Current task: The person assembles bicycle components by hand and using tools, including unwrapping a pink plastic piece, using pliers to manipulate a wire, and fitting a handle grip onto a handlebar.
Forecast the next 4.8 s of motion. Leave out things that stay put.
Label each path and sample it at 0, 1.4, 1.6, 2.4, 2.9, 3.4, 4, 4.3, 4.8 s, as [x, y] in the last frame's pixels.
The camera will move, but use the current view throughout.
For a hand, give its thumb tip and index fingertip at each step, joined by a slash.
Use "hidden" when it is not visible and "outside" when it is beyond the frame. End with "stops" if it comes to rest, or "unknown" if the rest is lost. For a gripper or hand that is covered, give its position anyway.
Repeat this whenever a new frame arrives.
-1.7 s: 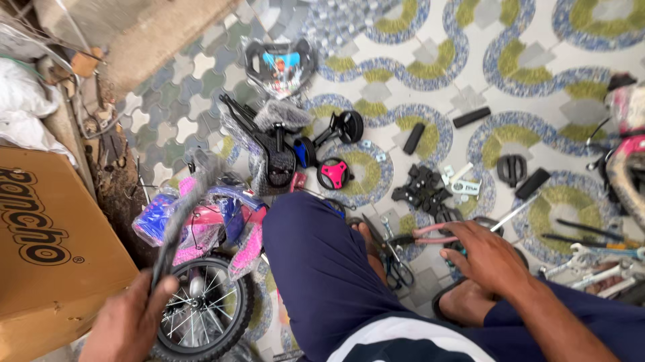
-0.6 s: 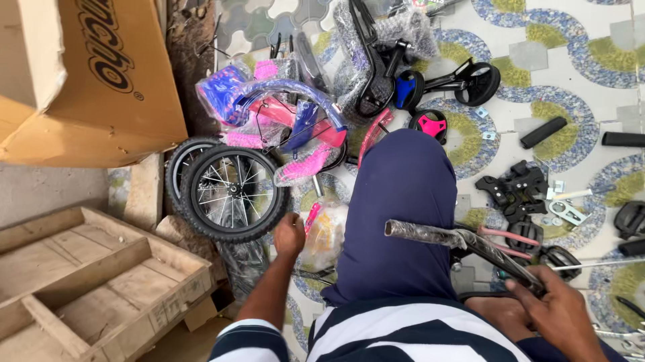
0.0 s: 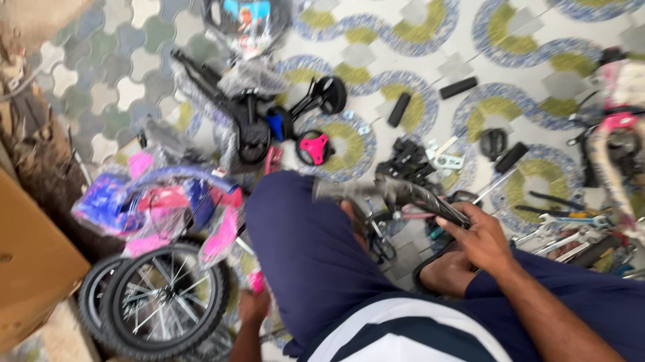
black metal handlebar: [443, 208] [464, 163] [484, 154] [385, 102] [378, 110] [360, 105] [372, 109] [359, 104] [368, 104]
colorful glue tube: [257, 282] [391, 215] stops
clear plastic wrap strip: hidden hidden hidden [446, 159] [433, 153] [422, 141] [431, 162] [457, 210] [449, 215]
clear plastic wrap strip: [353, 189] [410, 67] [409, 64] [272, 79] [272, 95] [261, 113] [266, 98] [257, 97] [262, 93]
left hand: [264, 279]/[249, 283] [422, 120]/[395, 59] [460, 86]/[460, 72] [296, 77]/[315, 73] [335, 91]/[335, 78] [302, 94]/[318, 82] [316, 90]/[340, 81] [307, 89]/[319, 75] [317, 87]/[330, 76]
right hand: [441, 225]/[445, 213] [466, 183]/[466, 181] [478, 190]/[483, 171] [482, 215]/[482, 188] [478, 214]/[488, 198] [490, 220]/[516, 201] [476, 198]/[469, 188] [457, 227]/[444, 218] [449, 228]/[438, 211]

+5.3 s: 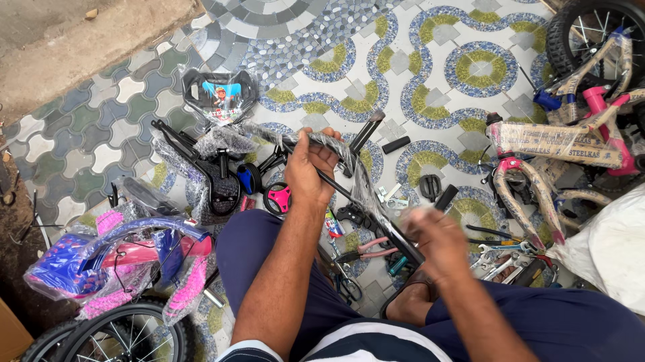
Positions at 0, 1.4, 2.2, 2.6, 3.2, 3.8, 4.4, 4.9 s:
black metal handlebar: [333, 151] [325, 152] [390, 196] [391, 183] [444, 196] [430, 225] [468, 222] [468, 226]
clear plastic wrap strip: [378, 201] [364, 202] [430, 173] [429, 180] hidden hidden hidden hidden
clear plastic wrap strip: [257, 133] [245, 136] [366, 125] [367, 118] [392, 152] [377, 189] [396, 172] [378, 183]
left hand: [300, 135]/[311, 130] [303, 143]/[302, 135] [392, 169]/[403, 168] [396, 163]/[409, 155] [342, 139]/[365, 125] [349, 147]/[377, 152] [314, 162]/[318, 157] [352, 180]/[343, 166]
right hand: [415, 216]/[409, 212] [356, 231]/[356, 229] [437, 179]/[448, 168] [419, 182]/[437, 162] [435, 207]/[445, 191] [444, 205]/[441, 190] [444, 219]/[468, 203] [447, 225]/[464, 205]

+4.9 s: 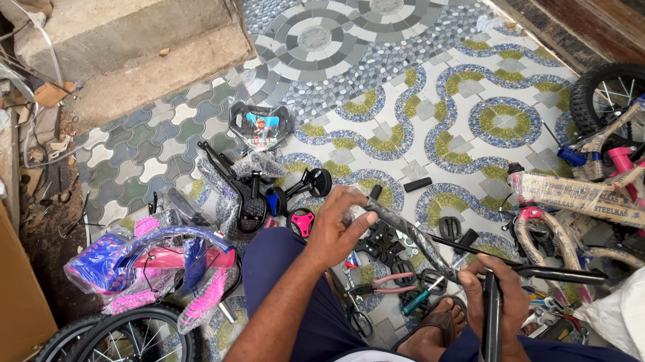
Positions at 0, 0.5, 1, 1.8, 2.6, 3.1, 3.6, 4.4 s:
black metal handlebar: [486, 276] [484, 275] [478, 278] [464, 276] [460, 280] stops
clear plastic wrap strip: [398, 223] [395, 240] [395, 229] [395, 229] [391, 233] [400, 227] stops
left hand: [374, 217]/[367, 202] [358, 231]/[361, 225] [357, 219]/[354, 218] [381, 238]/[378, 247] [351, 209]/[352, 213] [366, 201]/[369, 194] [357, 199]/[360, 202] [369, 201]/[370, 194]
right hand: [465, 273]/[483, 256] [472, 276]/[481, 254] [456, 278]/[474, 258] [454, 264]/[464, 253] [459, 266]/[464, 255] [462, 261]/[464, 252] [451, 267]/[459, 259] [455, 265]/[461, 257]

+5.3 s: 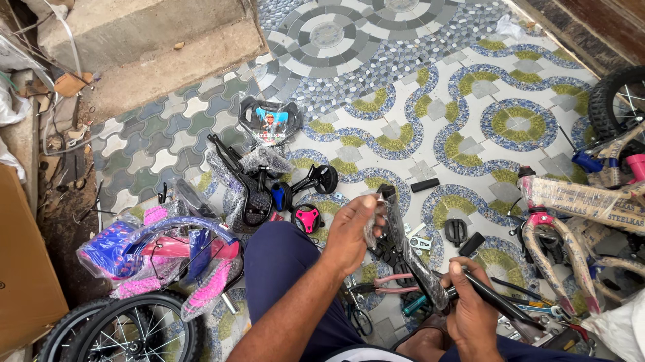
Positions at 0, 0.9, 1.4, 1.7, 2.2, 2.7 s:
black metal handlebar: [451, 290] [436, 289] [427, 271] [429, 263] [421, 289] [427, 244]
clear plastic wrap strip: [388, 223] [396, 259] [409, 248] [418, 237] [420, 269] [400, 267]
left hand: [368, 203]/[380, 203] [388, 211]/[388, 211] [395, 211]/[427, 211] [408, 202]/[435, 201] [440, 260]/[432, 279] [391, 264]/[406, 258]
right hand: [455, 266]/[453, 261] [451, 260]/[432, 261] [459, 259]/[446, 257] [408, 278]/[440, 249] [412, 299]/[408, 285] [426, 271]/[445, 239]

